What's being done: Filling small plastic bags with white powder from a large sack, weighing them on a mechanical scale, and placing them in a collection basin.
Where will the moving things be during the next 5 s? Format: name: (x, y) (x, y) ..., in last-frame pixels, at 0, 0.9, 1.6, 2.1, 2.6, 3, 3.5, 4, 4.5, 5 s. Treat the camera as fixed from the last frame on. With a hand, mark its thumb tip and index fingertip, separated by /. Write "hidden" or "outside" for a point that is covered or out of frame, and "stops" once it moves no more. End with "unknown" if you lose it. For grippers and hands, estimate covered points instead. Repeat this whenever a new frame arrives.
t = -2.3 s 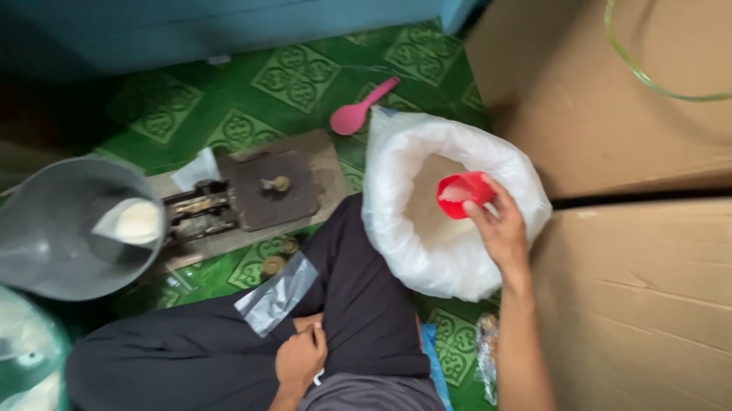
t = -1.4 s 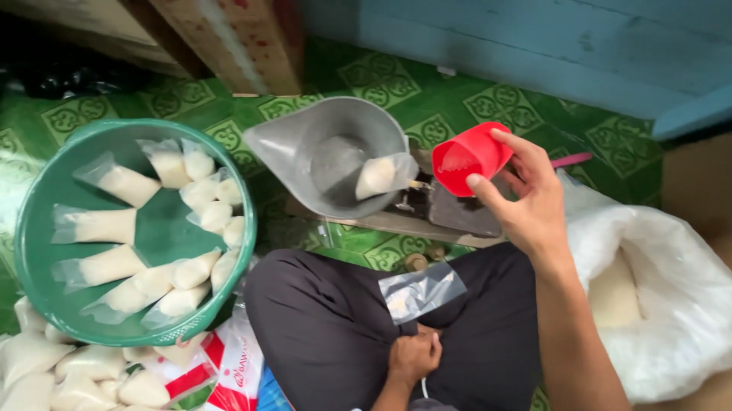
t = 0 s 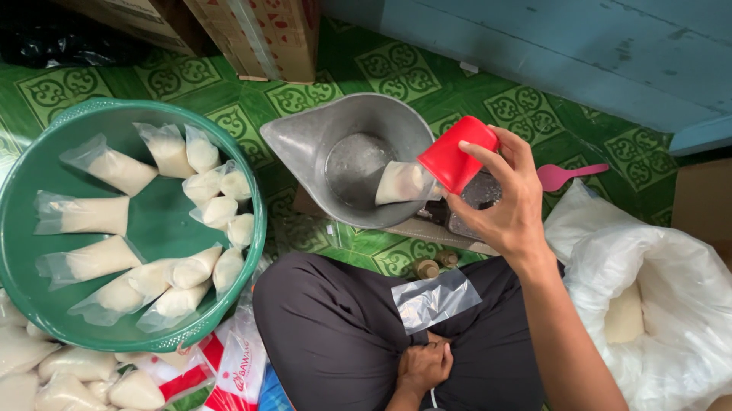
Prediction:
red plastic cup: (457, 154) (460, 151) (469, 151) (547, 190) outside (683, 279) (648, 271) (706, 297) outside outside
left hand: (446, 346)/(441, 350) (447, 345)/(440, 350) (448, 344)/(441, 350) (448, 348)/(441, 355) (442, 336)/(429, 339) (461, 332)/(448, 333) (450, 348)/(426, 347) (456, 342)/(429, 342) (467, 341)/(444, 337) (453, 349)/(434, 356)
right hand: (451, 197)/(463, 146) (452, 195)/(464, 144) (457, 192)/(476, 142) (559, 221)/(585, 174) outside (662, 298)/(691, 269) (634, 284)/(655, 267) (707, 308)/(722, 293) outside outside

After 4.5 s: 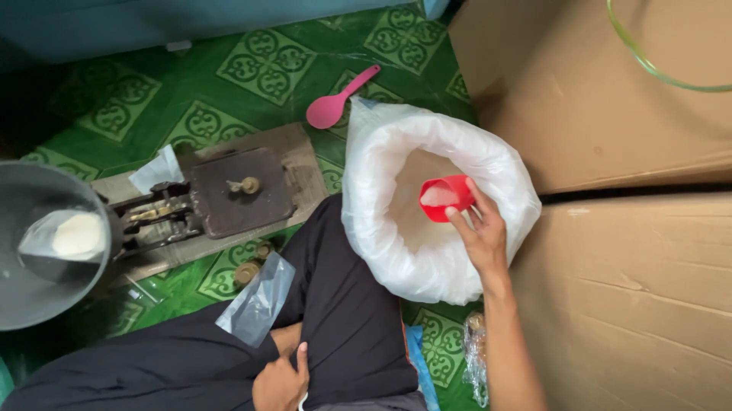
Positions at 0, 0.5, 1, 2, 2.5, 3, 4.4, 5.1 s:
red plastic cup: (446, 198) (343, 207) (79, 258) outside outside outside outside outside
left hand: (302, 349)/(291, 356) (298, 363)/(294, 377) (300, 366)/(298, 382) stops
right hand: (450, 215)/(467, 182) (360, 229)/(368, 178) (97, 279)/(87, 214) outside outside outside (3, 328)/outside outside

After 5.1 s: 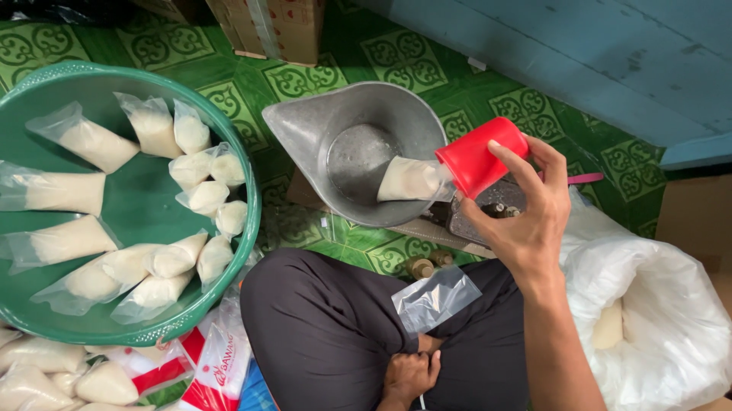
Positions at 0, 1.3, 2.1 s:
right hand: (465, 198)/(492, 145) (490, 192)/(523, 142) (486, 194)/(521, 143)

